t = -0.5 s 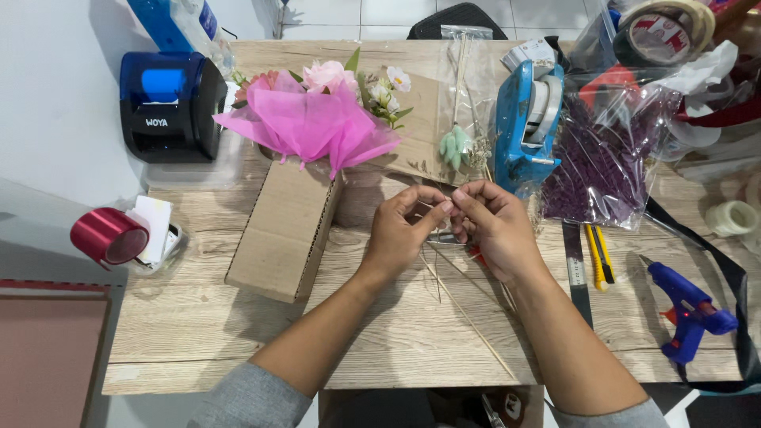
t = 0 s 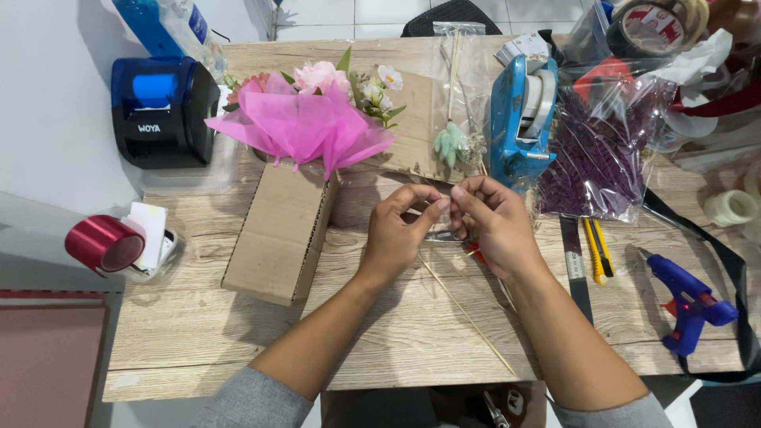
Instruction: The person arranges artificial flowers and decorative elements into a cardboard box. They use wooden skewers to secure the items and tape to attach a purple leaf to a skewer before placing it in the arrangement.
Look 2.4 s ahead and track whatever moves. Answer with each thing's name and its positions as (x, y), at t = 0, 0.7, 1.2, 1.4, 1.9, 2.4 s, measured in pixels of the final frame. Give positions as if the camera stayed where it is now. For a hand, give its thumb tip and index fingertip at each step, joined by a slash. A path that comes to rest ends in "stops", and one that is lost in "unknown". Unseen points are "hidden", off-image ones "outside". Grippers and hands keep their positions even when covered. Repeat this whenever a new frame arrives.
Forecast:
thin dried flower stem: (454, 202) (465, 196) (463, 205) (467, 173) (409, 156) (409, 168)
left hand: (446, 200)/(440, 198) (428, 206)/(418, 215) (459, 221)/(459, 214) (444, 204)/(442, 196) (430, 191)/(426, 182) (436, 194)/(432, 190)
right hand: (455, 189)/(455, 193) (477, 177)/(477, 178) (483, 177)/(477, 175) (472, 185)/(462, 183) (434, 216)/(434, 205) (440, 210)/(439, 197)

